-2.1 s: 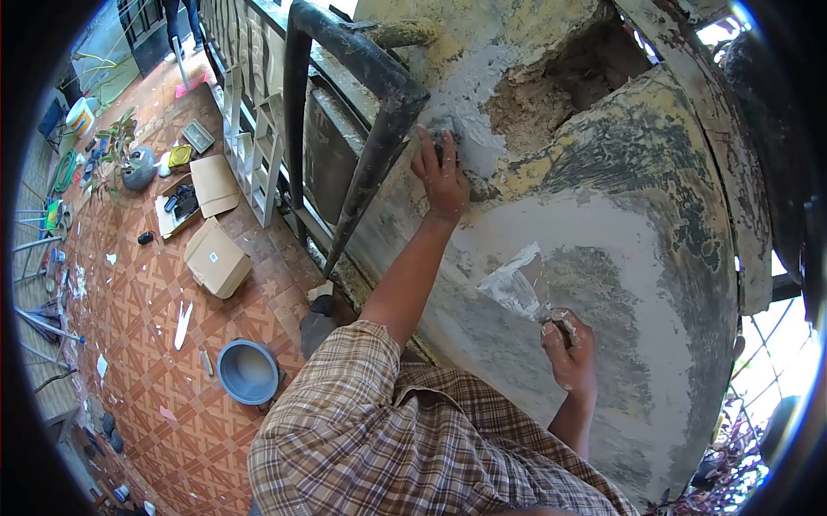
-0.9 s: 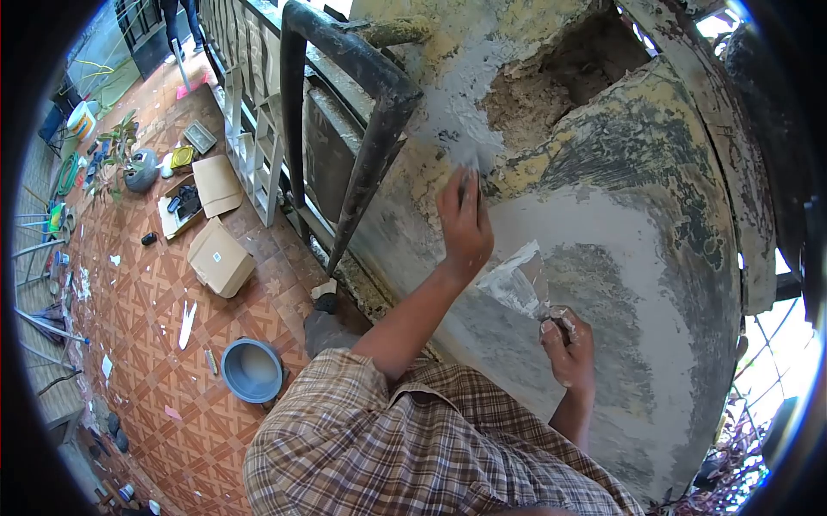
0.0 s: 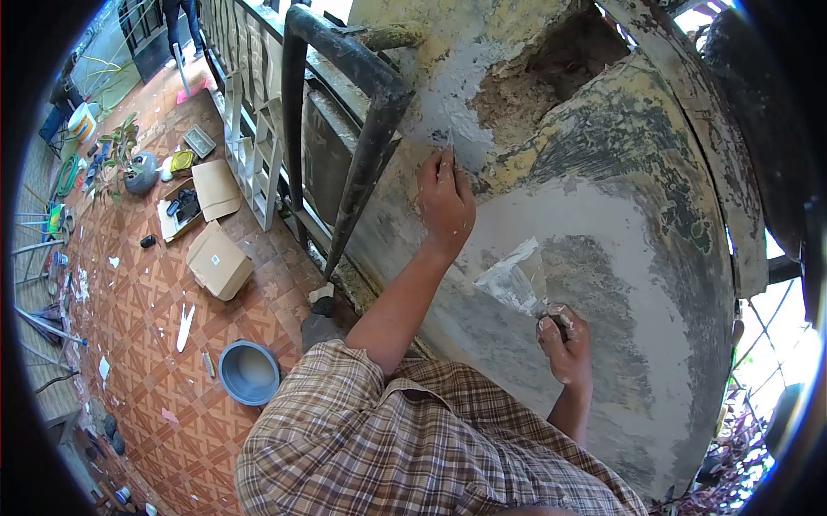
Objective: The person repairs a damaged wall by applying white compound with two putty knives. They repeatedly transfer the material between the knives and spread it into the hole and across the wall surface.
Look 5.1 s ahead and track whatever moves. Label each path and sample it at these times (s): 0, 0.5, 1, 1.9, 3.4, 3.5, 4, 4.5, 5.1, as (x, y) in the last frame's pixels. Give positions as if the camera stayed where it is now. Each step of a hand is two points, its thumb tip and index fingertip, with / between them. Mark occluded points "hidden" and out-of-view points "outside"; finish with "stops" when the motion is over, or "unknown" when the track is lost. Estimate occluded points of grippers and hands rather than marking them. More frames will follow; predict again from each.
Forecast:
rectangular metal scraper blade: (447, 154) (453, 193) (467, 196) (398, 211) (420, 49) (437, 42) (444, 33) (469, 31) (500, 19)
triangular putty knife with handle: (526, 290) (524, 292) (536, 279) (448, 187) (535, 274) (535, 277) (540, 306) (549, 314) (541, 309)
left hand: (457, 168)/(450, 149) (464, 191)/(460, 171) (467, 201)/(463, 187) (400, 213)/(405, 197) (394, 21)/(395, 28) outside/(417, 12) (453, 15)/(445, 23) (476, 14)/(467, 22) outside/(500, 13)
right hand: (544, 319)/(539, 318) (541, 320)/(538, 322) (548, 310)/(543, 314) (466, 230)/(457, 243) (530, 309)/(529, 305) (533, 313)/(532, 307) (545, 338)/(541, 334) (553, 344)/(551, 337) (545, 341)/(542, 334)

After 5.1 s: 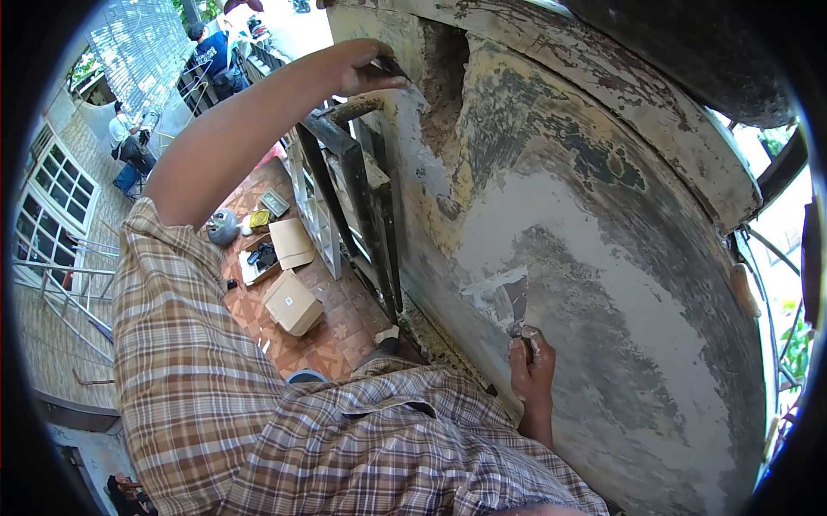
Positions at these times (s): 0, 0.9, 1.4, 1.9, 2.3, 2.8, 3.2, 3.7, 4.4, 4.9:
rectangular metal scraper blade: (395, 72) (368, 88) (374, 74) (377, 70) (380, 73) (336, 56) (331, 178) (352, 194) (388, 194) (372, 217)
triangular putty knife with handle: (509, 308) (428, 270) (423, 255) (418, 248) (418, 243) (420, 238) (407, 205) (399, 224) (412, 238) (432, 223)
left hand: (392, 55)/(396, 67) (364, 92)/(363, 84) (366, 75)/(372, 65) (369, 67)/(375, 58) (373, 72)/(376, 65) (330, 49)/(329, 48) (315, 177)/(324, 175) (336, 190)/(343, 189) (368, 206)/(372, 204) (354, 219)/(361, 212)
right hand: (514, 341)/(514, 335) (434, 300)/(438, 296) (421, 284)/(426, 285) (415, 279)/(420, 280) (415, 273)/(420, 274) (417, 268)/(421, 267) (395, 231)/(398, 227) (393, 253)/(400, 243) (416, 274)/(410, 274) (431, 252)/(440, 254)

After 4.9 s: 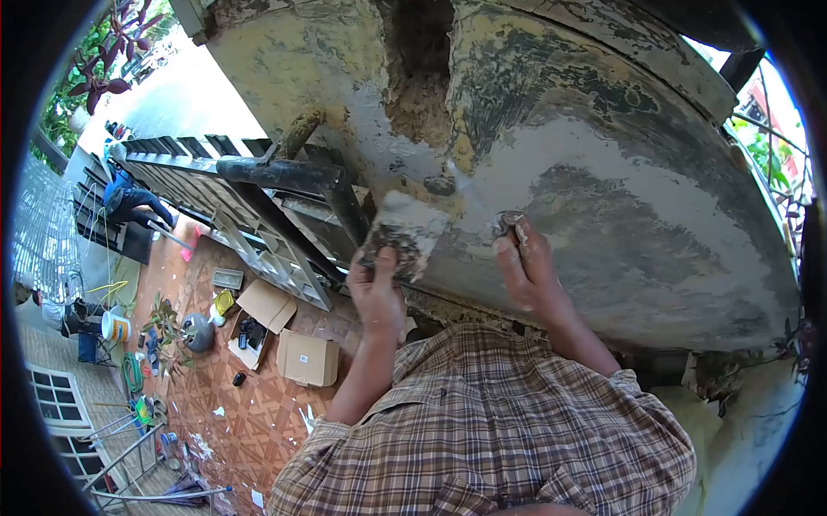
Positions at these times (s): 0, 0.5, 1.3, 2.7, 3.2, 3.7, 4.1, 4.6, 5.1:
rectangular metal scraper blade: (403, 236) (411, 239) (412, 212) (421, 217) (388, 203) (325, 144) (350, 169) (326, 127) (329, 117)
triangular putty knife with handle: (481, 210) (445, 184) (460, 236) (468, 249) (520, 234) (514, 239) (494, 237) (495, 240) (492, 244)
left hand: (385, 250)/(387, 238) (395, 252)/(398, 240) (389, 220)/(392, 209) (397, 226)/(399, 213) (383, 216)/(378, 205) (308, 153)/(301, 137) (307, 180)/(308, 149) (296, 125)/(294, 114) (302, 110)/(299, 118)
right hand: (499, 239)/(504, 236) (455, 238)/(463, 225) (465, 259)/(465, 247) (474, 267)/(478, 255) (530, 260)/(533, 258) (532, 264)/(534, 258) (513, 266)/(516, 260) (511, 269)/(514, 264) (510, 275)/(513, 268)

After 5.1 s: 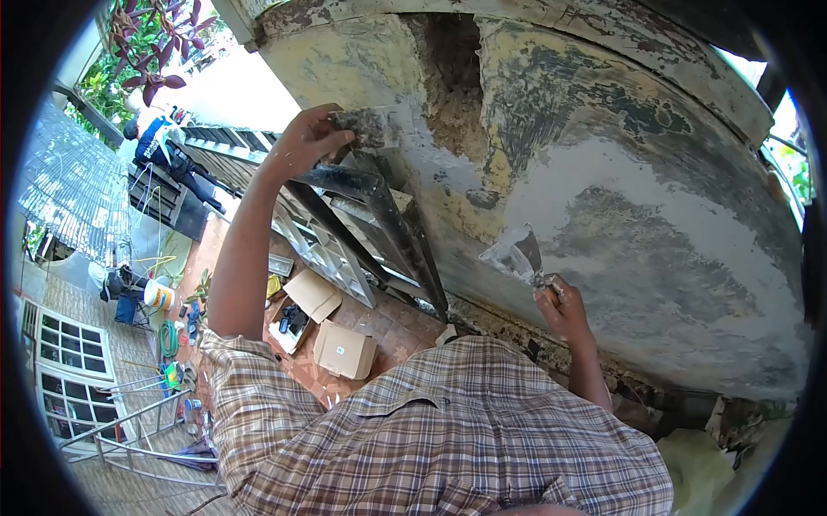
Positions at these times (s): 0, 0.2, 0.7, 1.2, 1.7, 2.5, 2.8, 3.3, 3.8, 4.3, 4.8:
rectangular metal scraper blade: (371, 128) (383, 141) (385, 137) (386, 136) (366, 136) (365, 130) (376, 126) (379, 126) (374, 126) (361, 115) (376, 114)
triangular putty knife with handle: (523, 262) (524, 264) (534, 274) (531, 275) (531, 276) (523, 277) (520, 277) (515, 277) stops
left hand: (345, 121)/(343, 127) (361, 139)/(351, 144) (359, 146)/(352, 150) (360, 142)/(351, 145) (351, 138)/(347, 143) (352, 134)/(346, 140) (360, 130)/(352, 135) (359, 131)/(353, 132) (348, 127)/(343, 130) (341, 119)/(338, 121) (350, 115)/(344, 118)
right hand: (537, 294)/(541, 287) (537, 295)/(543, 289) (544, 300)/(551, 298) (541, 303)/(546, 300) (541, 306)/(548, 302) (534, 306)/(544, 306) (530, 305)/(542, 306) (528, 304)/(537, 305) (528, 307)/(537, 306) stops

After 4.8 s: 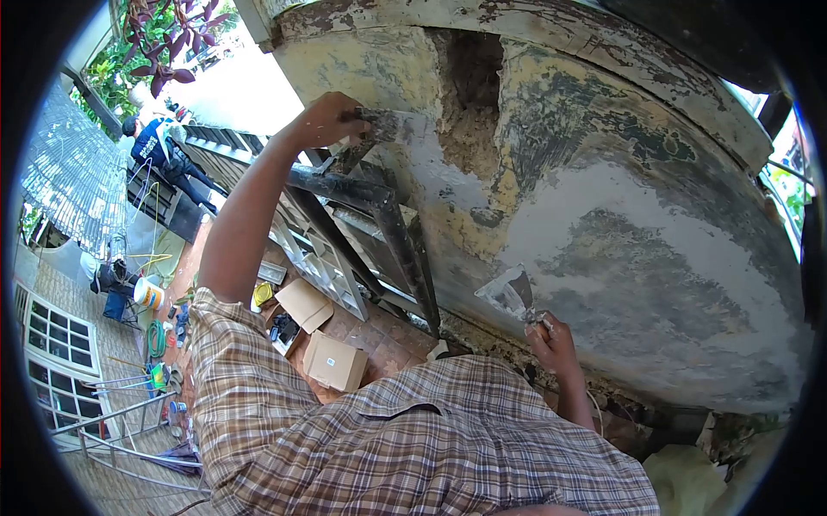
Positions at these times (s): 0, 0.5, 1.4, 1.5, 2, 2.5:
rectangular metal scraper blade: (389, 126) (390, 124) (330, 93) (308, 91) (478, 323) (504, 383)
triangular putty knife with handle: (516, 301) (511, 301) (521, 300) (529, 301) (536, 307) (532, 336)
left hand: (364, 126)/(356, 128) (366, 126)/(355, 130) (314, 99)/(309, 105) (284, 115)/(279, 128) (461, 331)/(466, 330) (494, 401)/(497, 391)
right hand: (528, 329)/(534, 326) (523, 329)/(532, 329) (531, 329)/(535, 326) (536, 329)/(540, 326) (549, 328)/(552, 329) (555, 347)/(555, 347)

